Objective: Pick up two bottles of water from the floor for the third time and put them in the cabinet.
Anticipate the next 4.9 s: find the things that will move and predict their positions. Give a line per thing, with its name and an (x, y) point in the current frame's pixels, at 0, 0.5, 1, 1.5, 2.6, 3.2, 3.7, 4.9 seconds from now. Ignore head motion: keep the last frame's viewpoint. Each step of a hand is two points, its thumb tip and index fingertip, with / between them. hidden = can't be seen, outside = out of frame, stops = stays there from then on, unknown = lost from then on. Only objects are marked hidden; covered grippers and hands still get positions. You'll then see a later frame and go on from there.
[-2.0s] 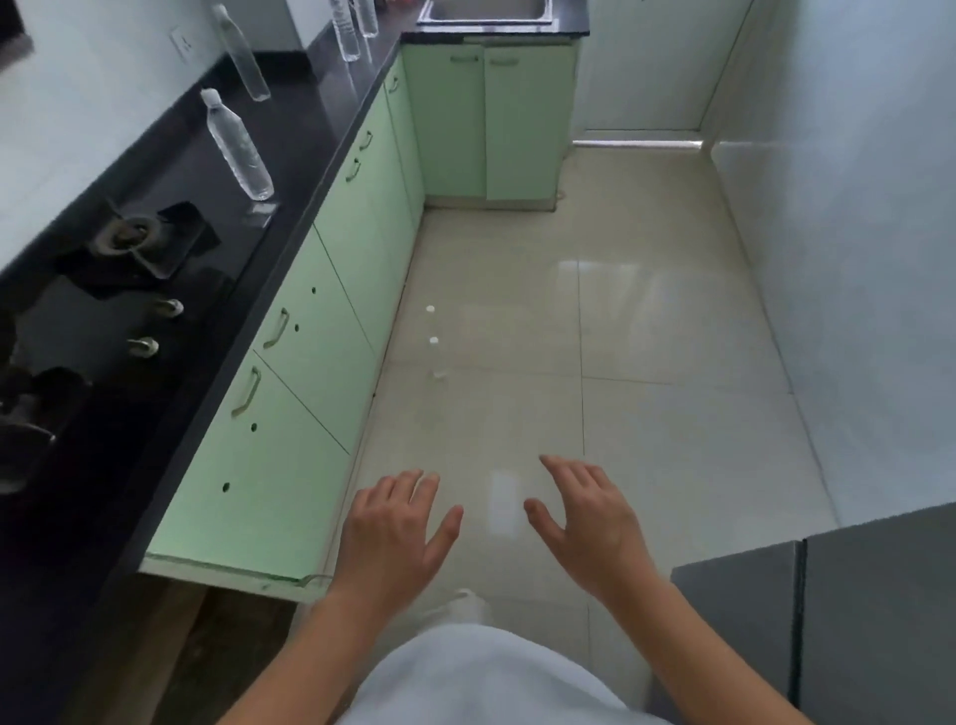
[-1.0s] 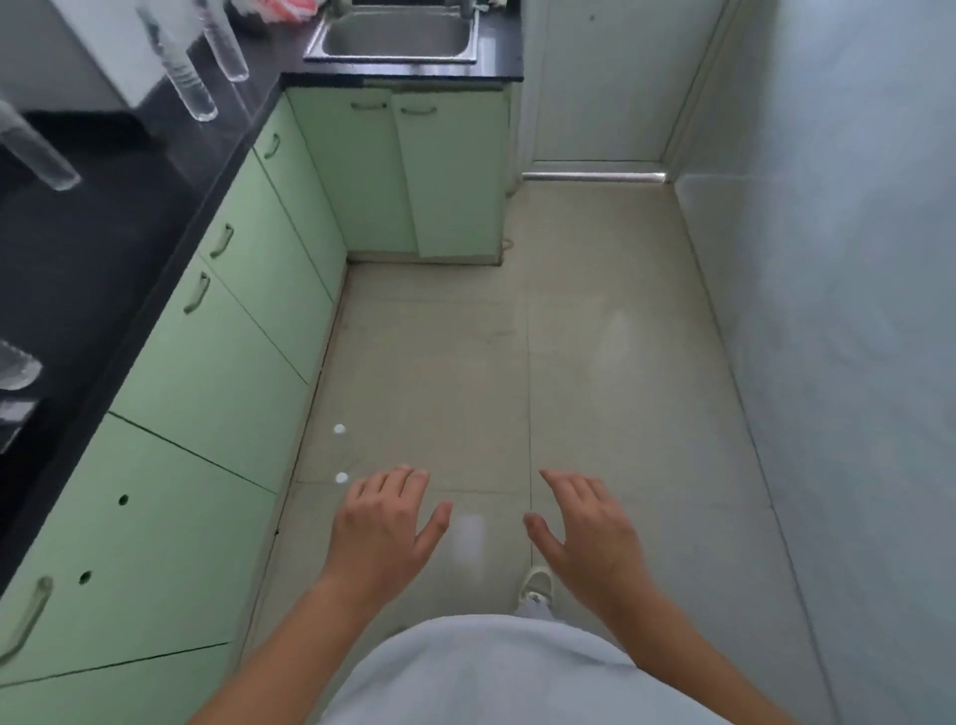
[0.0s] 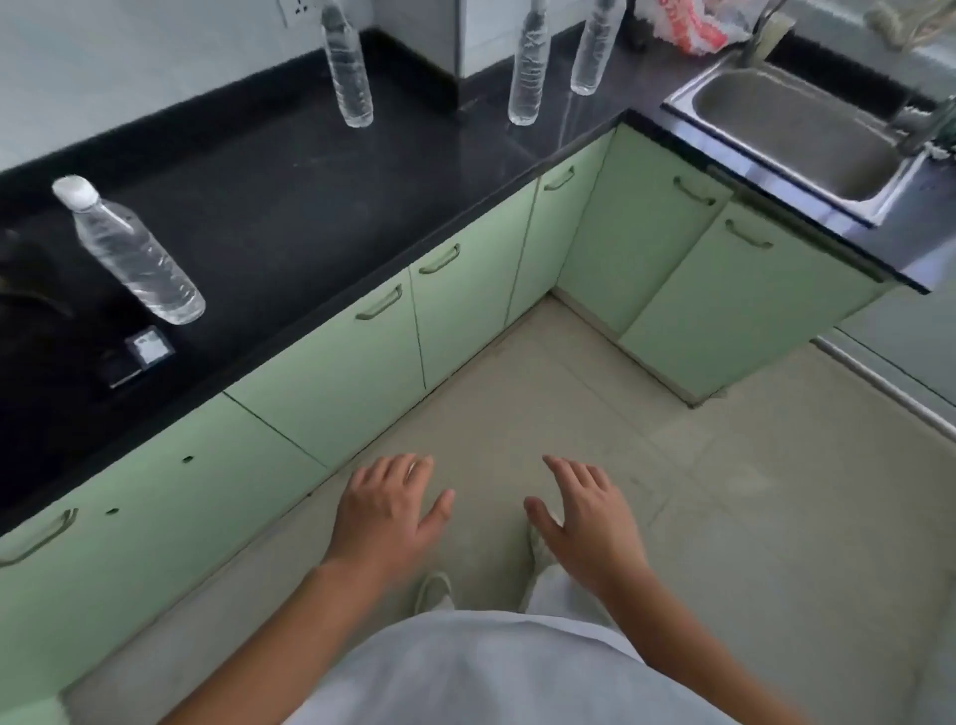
clear water bottle with white cap: (382, 524) (382, 524) (382, 524) (386, 525) (430, 509) outside outside hidden
clear water bottle with white cap: (414, 478) (414, 478) (414, 478) (418, 473) (463, 414) (435, 678) outside hidden
left hand: (443, 492)/(423, 474) (381, 536)/(355, 546) (387, 528)/(360, 533) (398, 525)/(373, 521) (465, 498)/(422, 514) outside outside unknown
right hand: (531, 493)/(547, 458) (436, 460)/(433, 435) (414, 488)/(416, 465) (420, 488)/(418, 466) (480, 440)/(458, 400) outside/(415, 680) outside unknown

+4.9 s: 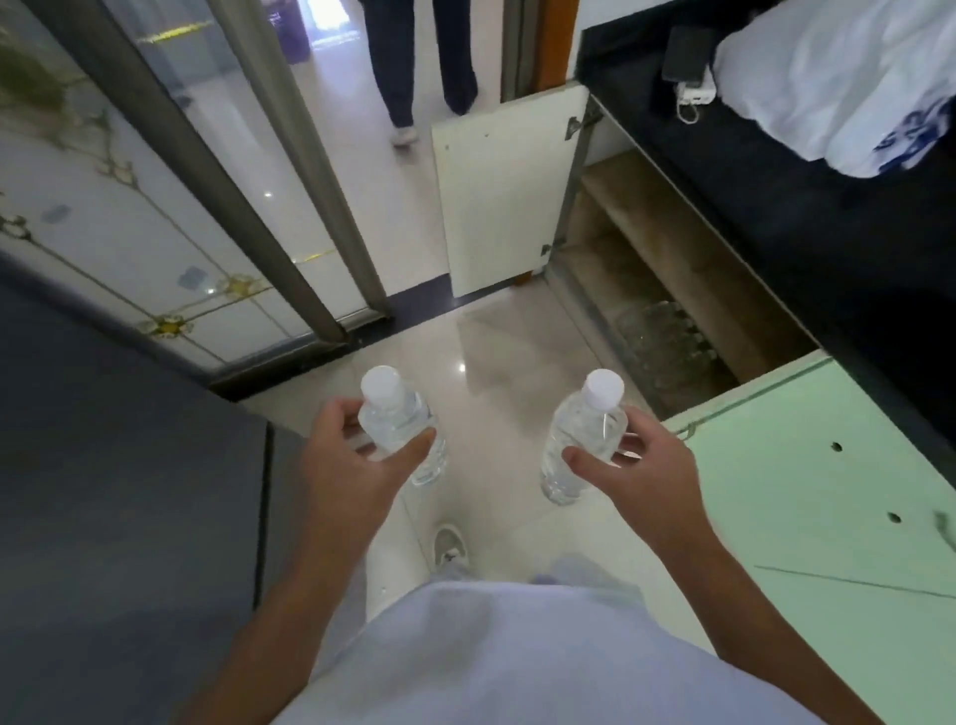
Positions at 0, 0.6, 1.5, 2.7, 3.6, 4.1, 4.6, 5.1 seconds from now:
clear water bottle with white cap: (403, 429) (478, 200) (578, 142) (607, 289) (627, 318) (649, 323) (663, 342) (660, 336)
clear water bottle with white cap: (581, 438) (593, 236) (629, 205) (629, 325) (654, 354) (668, 359) stops
left hand: (433, 443)/(384, 409) (493, 224)/(462, 196) (577, 158)/(582, 134) (604, 296)/(610, 280) (642, 309)/(639, 308) (672, 306)/(661, 306) (685, 323)/(670, 319) (644, 347)/(660, 332)
right hand: (564, 456)/(590, 434) (574, 241)/(601, 225) (613, 198)/(643, 209) (619, 319)/(632, 323) (665, 334)/(668, 345) (677, 343)/(684, 352) (669, 349)/(680, 347) (652, 363)/(666, 359)

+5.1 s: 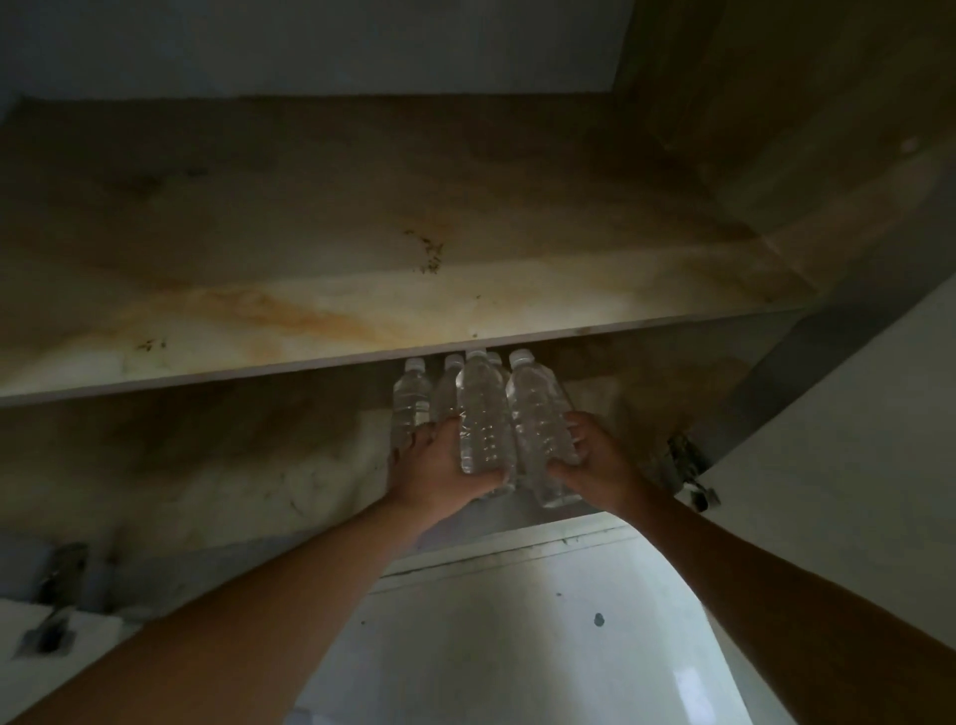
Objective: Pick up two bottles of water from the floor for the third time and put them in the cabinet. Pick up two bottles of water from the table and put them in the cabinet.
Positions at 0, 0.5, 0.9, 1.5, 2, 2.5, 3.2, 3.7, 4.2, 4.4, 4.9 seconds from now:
clear water bottle with white cap: (542, 428) (539, 411) (531, 410) (536, 404) (538, 406) (539, 406) hidden hidden hidden hidden hidden
left hand: (512, 473)/(471, 419) (506, 454)/(464, 409) (510, 457)/(466, 402) (505, 459)/(469, 416) (498, 458)/(466, 415) (470, 457)/(453, 435) unknown
right hand: (542, 468)/(548, 436) (541, 451)/(555, 410) (529, 458)/(541, 416) (523, 454)/(542, 409) (530, 459)/(549, 411) (541, 466)/(561, 422) unknown

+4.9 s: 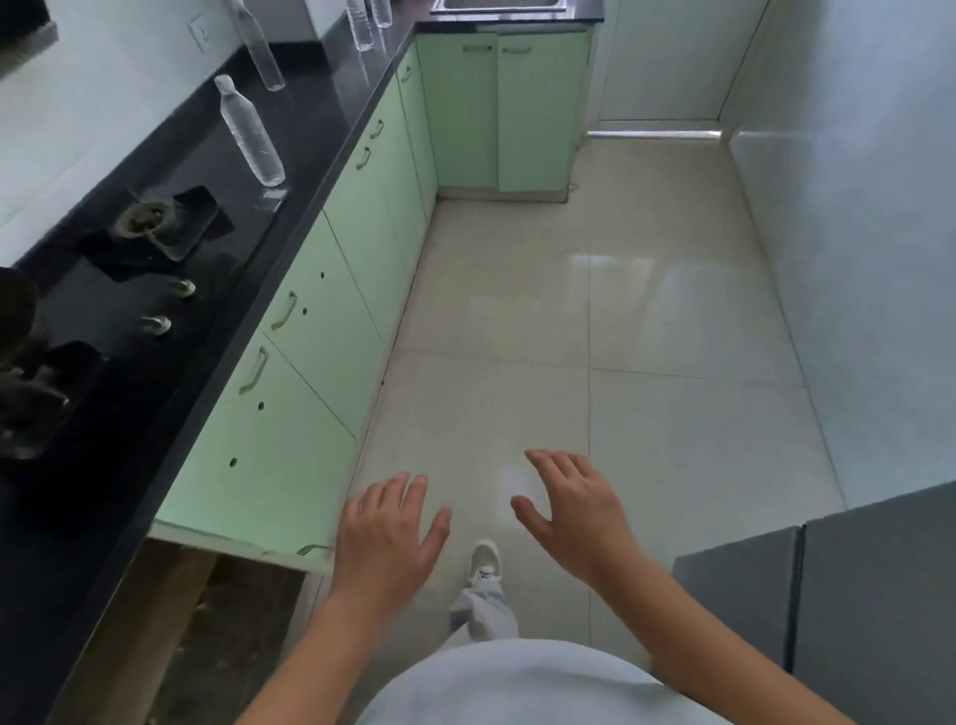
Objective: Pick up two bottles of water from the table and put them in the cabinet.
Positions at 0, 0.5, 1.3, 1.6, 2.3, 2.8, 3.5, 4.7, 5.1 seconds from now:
clear water bottle with green-and-white cap: (358, 21) (358, 21) (358, 21) (358, 21) (358, 21) (358, 21) (358, 21) (354, 16) outside
clear ribbed water bottle with white cap: (381, 10) (381, 10) (381, 10) (381, 10) (381, 10) (381, 10) (381, 10) (377, 11) outside
left hand: (441, 515)/(416, 498) (562, 332)/(546, 322) (520, 186)/(503, 192) (515, 142)/(501, 149) (511, 64)/(497, 80) (441, 42)/(428, 57) outside/(382, 14) (366, 6)/(351, 9) outside
right hand: (518, 496)/(533, 459) (630, 351)/(655, 335) (570, 176)/(578, 171) (571, 138)/(582, 137) (547, 74)/(552, 75) (472, 38)/(473, 37) (426, 3)/(426, 8) outside outside

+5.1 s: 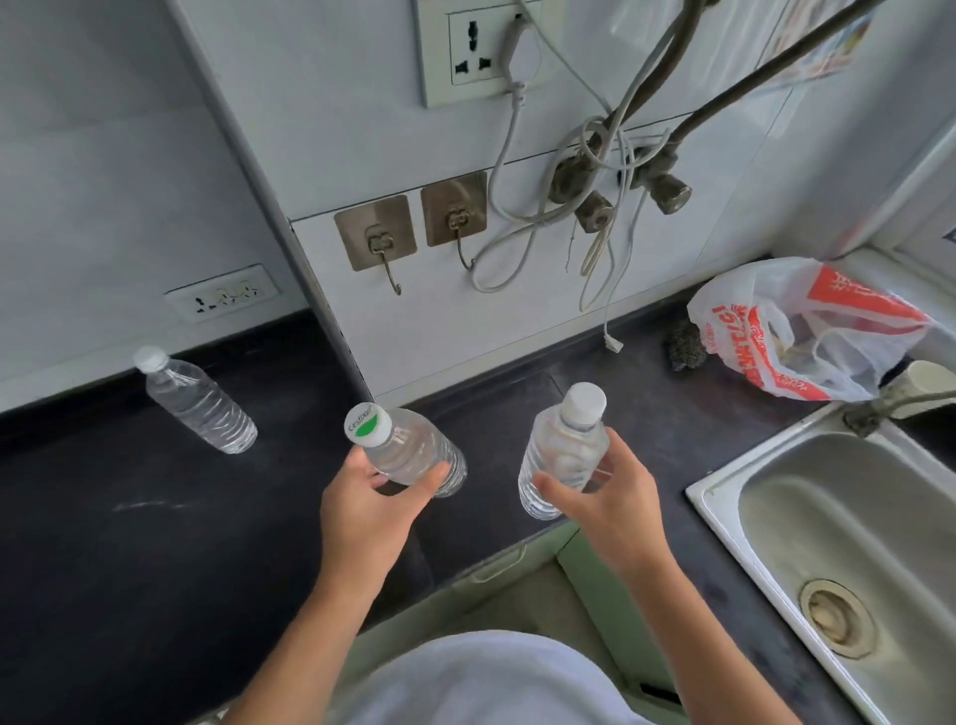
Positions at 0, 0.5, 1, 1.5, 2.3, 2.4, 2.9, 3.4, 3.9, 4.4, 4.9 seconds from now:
clear water bottle with green-and-white cap: (409, 450) (227, 574) outside outside hidden hidden hidden hidden hidden hidden hidden
clear ribbed water bottle with white cap: (560, 453) (408, 519) (199, 698) outside outside hidden hidden hidden hidden hidden hidden
left hand: (444, 470)/(406, 445) (277, 590)/(230, 565) outside outside unknown
right hand: (538, 483)/(562, 443) (379, 571)/(396, 506) outside/(165, 700) outside unknown

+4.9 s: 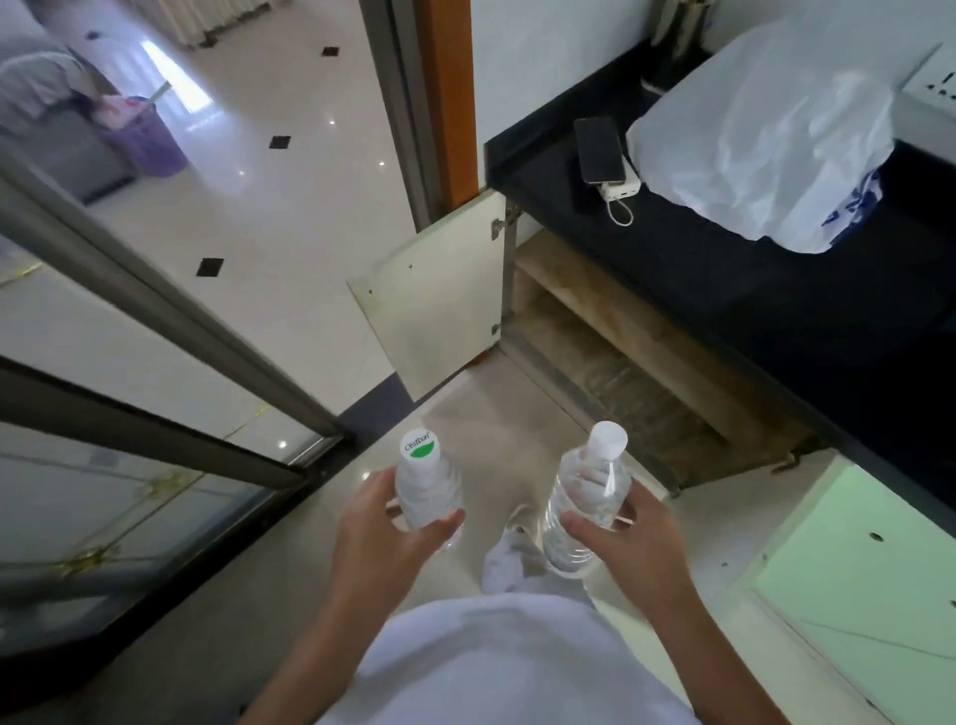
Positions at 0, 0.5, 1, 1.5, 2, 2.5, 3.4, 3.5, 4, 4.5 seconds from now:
clear water bottle with green-and-white cap: (429, 487) (416, 347) (462, 290) (522, 349) (554, 374) (583, 366) (580, 364) (585, 361) (589, 361) (594, 359)
clear ribbed water bottle with white cap: (586, 501) (519, 323) (532, 349) (563, 375) (582, 400) (603, 400) (595, 391) (596, 390) (601, 391) (608, 368)
left hand: (461, 522)/(425, 474) (436, 375)/(417, 347) (471, 316)/(463, 297) (525, 374)/(523, 355) (552, 391)/(555, 376) (577, 380)/(587, 365) (590, 368)/(585, 363) (596, 362)/(588, 360) (584, 373)/(585, 363) (579, 372)/(581, 363)
right hand: (562, 522)/(582, 491) (498, 341)/(521, 320) (505, 350)/(532, 355) (544, 376)/(561, 375) (569, 399)/(582, 400) (592, 395)/(604, 399) (589, 382)/(596, 390) (590, 382)/(596, 387) (595, 385)/(601, 387) (608, 351)/(618, 363)

